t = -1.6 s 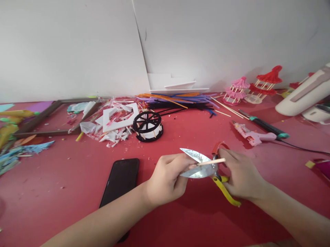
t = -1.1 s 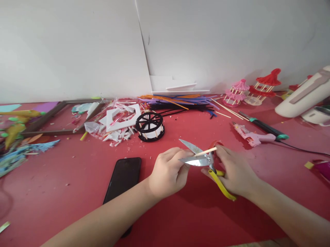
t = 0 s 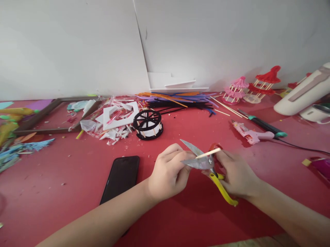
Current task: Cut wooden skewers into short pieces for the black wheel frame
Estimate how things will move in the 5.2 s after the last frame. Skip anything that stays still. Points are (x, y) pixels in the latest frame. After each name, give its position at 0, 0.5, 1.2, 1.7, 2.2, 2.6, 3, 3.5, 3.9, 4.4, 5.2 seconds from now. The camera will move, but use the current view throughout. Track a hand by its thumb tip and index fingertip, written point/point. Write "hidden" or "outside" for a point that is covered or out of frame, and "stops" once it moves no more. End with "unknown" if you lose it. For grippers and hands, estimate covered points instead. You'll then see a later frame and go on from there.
scissors with red and yellow handles: (211, 166) (208, 158) (207, 156) (217, 148) (212, 141) stops
long wooden skewer: (199, 157) (193, 150) (190, 148) (178, 142) (180, 155) (180, 159) (181, 160) (178, 160) stops
left hand: (188, 162)/(197, 167) (186, 155)/(194, 157) (184, 153)/(193, 157) (177, 145)/(180, 150) (191, 156)/(193, 155) (193, 160)/(195, 159) (194, 162)/(196, 159) (191, 161)/(192, 162) (192, 162)/(194, 163) (191, 162)/(194, 162) (190, 160)/(192, 162)
right hand: (207, 170)/(214, 165) (202, 168)/(207, 150) (204, 168)/(206, 145) (211, 156)/(216, 145) (217, 149)/(214, 142) (213, 161)/(204, 154) (208, 163)/(203, 162) (207, 163)/(198, 158) (207, 166)/(199, 161) (207, 166)/(198, 159) (205, 164)/(198, 162)

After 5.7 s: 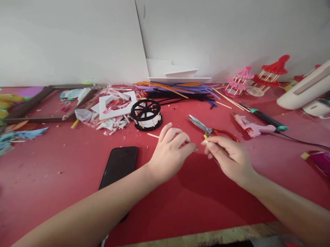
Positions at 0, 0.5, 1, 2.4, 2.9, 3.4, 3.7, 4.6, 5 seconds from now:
long wooden skewer: (172, 142) (179, 141) (187, 128) (193, 138) (193, 139) (194, 139) (195, 136) stops
short wooden skewer piece: (206, 142) (203, 160) (201, 149) (200, 156) stops
left hand: (190, 146)/(194, 149) (195, 154)/(196, 159) (200, 147)/(196, 150) (203, 154)/(194, 144) (202, 153)/(193, 144) (201, 152)/(191, 143) (202, 156)/(193, 142) (203, 158)/(194, 143) (203, 159)/(198, 140)
right hand: (208, 145)/(203, 145) (199, 163)/(200, 162) (199, 154)/(198, 152) (200, 152)/(196, 145) (199, 168)/(194, 143) (200, 167)/(195, 146) (200, 165)/(195, 144) (202, 164)/(198, 144) (202, 166)/(200, 145)

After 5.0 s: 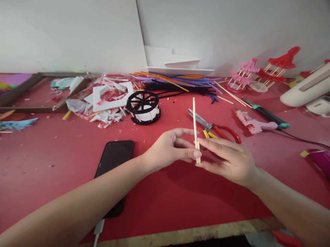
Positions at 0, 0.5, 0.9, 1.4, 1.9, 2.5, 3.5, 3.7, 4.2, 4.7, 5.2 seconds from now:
scissors with red and yellow handles: (211, 128) (211, 128) (211, 128) (211, 128) (211, 128) (211, 128) (211, 128) (211, 128) (212, 130) (246, 148) (248, 161)
long wooden skewer: (195, 130) (194, 129) (191, 127) (186, 123) (181, 121) (181, 119) (184, 122) (184, 121) (186, 123) (189, 129) (194, 137)
short wooden skewer piece: (199, 152) (198, 151) (198, 149) (193, 142) (190, 137) (190, 136) (195, 142) (195, 142) (193, 145) (194, 151) (195, 160)
left hand: (202, 155)/(197, 135) (203, 155)/(200, 137) (201, 151)/(196, 134) (196, 140)/(192, 132) (194, 136)/(189, 133) (194, 136)/(188, 133) (198, 143)/(193, 140) (198, 144)/(193, 140) (198, 146)/(186, 137) (199, 153)/(188, 139) (200, 163)/(194, 143)
right hand: (200, 162)/(199, 141) (200, 160)/(198, 140) (199, 160)/(197, 137) (200, 151)/(197, 149) (205, 149)/(199, 145) (206, 145)/(201, 145) (201, 150)/(198, 150) (200, 151)/(199, 150) (220, 142)/(225, 137) (248, 160)/(250, 154) (253, 179)/(260, 171)

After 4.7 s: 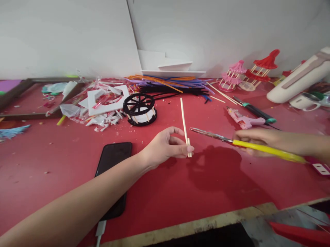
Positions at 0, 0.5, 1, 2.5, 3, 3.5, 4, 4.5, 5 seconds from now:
scissors with red and yellow handles: (238, 143) (240, 154) (240, 154) (236, 144) (206, 125) (204, 133) (205, 134) (203, 138) (201, 147)
long wooden skewer: (185, 128) (190, 135) (191, 136) (194, 120) (178, 97) (187, 116) (185, 106) (195, 116) (210, 130)
short wooden skewer piece: (190, 148) (191, 155) (192, 156) (190, 148) (173, 130) (173, 130) (173, 130) hidden hidden
left hand: (195, 150)/(184, 137) (196, 158)/(190, 141) (197, 160)/(191, 143) (195, 152)/(188, 139) (171, 138)/(175, 131) (162, 126)/(162, 117) (171, 125)/(171, 124) (176, 132)/(177, 136) (181, 141)/(184, 145)
right hand: (240, 153)/(243, 148) (245, 170)/(251, 162) (245, 169)/(251, 160) (232, 155)/(243, 149) (205, 134)/(212, 130) (205, 140)/(211, 135) (206, 140)/(212, 135) (203, 146)/(203, 134) (204, 150)/(205, 143)

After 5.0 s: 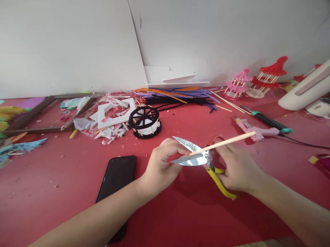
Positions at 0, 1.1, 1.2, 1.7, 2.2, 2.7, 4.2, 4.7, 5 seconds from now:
scissors with red and yellow handles: (209, 162) (211, 161) (211, 161) (211, 160) (211, 159) (210, 162) (209, 159) (211, 155) (218, 139)
long wooden skewer: (218, 145) (220, 142) (220, 143) (219, 142) (221, 143) (221, 146) (213, 135) (193, 122) (175, 115)
left hand: (187, 156)/(190, 160) (180, 158)/(192, 158) (180, 157)/(192, 159) (179, 157)/(191, 159) (180, 157)/(191, 159) (179, 160)/(192, 161) (184, 154)/(192, 158) (178, 143)/(181, 147) (172, 134)/(176, 137)
right hand: (212, 165)/(214, 157) (210, 165)/(212, 154) (210, 165)/(213, 155) (211, 164)/(218, 157) (209, 163)/(218, 156) (210, 166)/(217, 159) (205, 166)/(216, 157) (205, 166)/(214, 154) (211, 148)/(225, 145)

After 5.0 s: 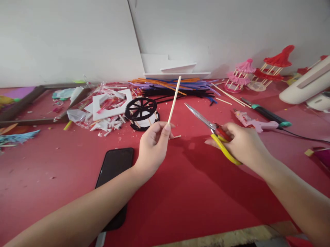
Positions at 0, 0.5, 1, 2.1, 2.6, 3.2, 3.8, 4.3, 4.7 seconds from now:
long wooden skewer: (173, 106) (198, 132) (199, 147) (202, 151) (202, 151) (203, 147) (218, 150) (206, 128) (193, 136)
short wooden skewer piece: hidden hidden hidden hidden hidden hidden (184, 136) (190, 145) (193, 150)
left hand: (169, 126)/(173, 130) (184, 143)/(185, 143) (192, 152)/(190, 150) (183, 153)/(185, 155) (183, 154)/(186, 155) (186, 151)/(186, 153) (187, 137)/(192, 135) (194, 146)/(192, 140) (199, 150)/(193, 146)
right hand: (209, 141)/(223, 138) (227, 139)/(222, 141) (205, 149)/(199, 148) (202, 154)/(201, 158) (203, 153)/(201, 159) (203, 149)/(200, 151) (211, 140)/(201, 134) (201, 145)/(198, 138) (196, 154)/(198, 152)

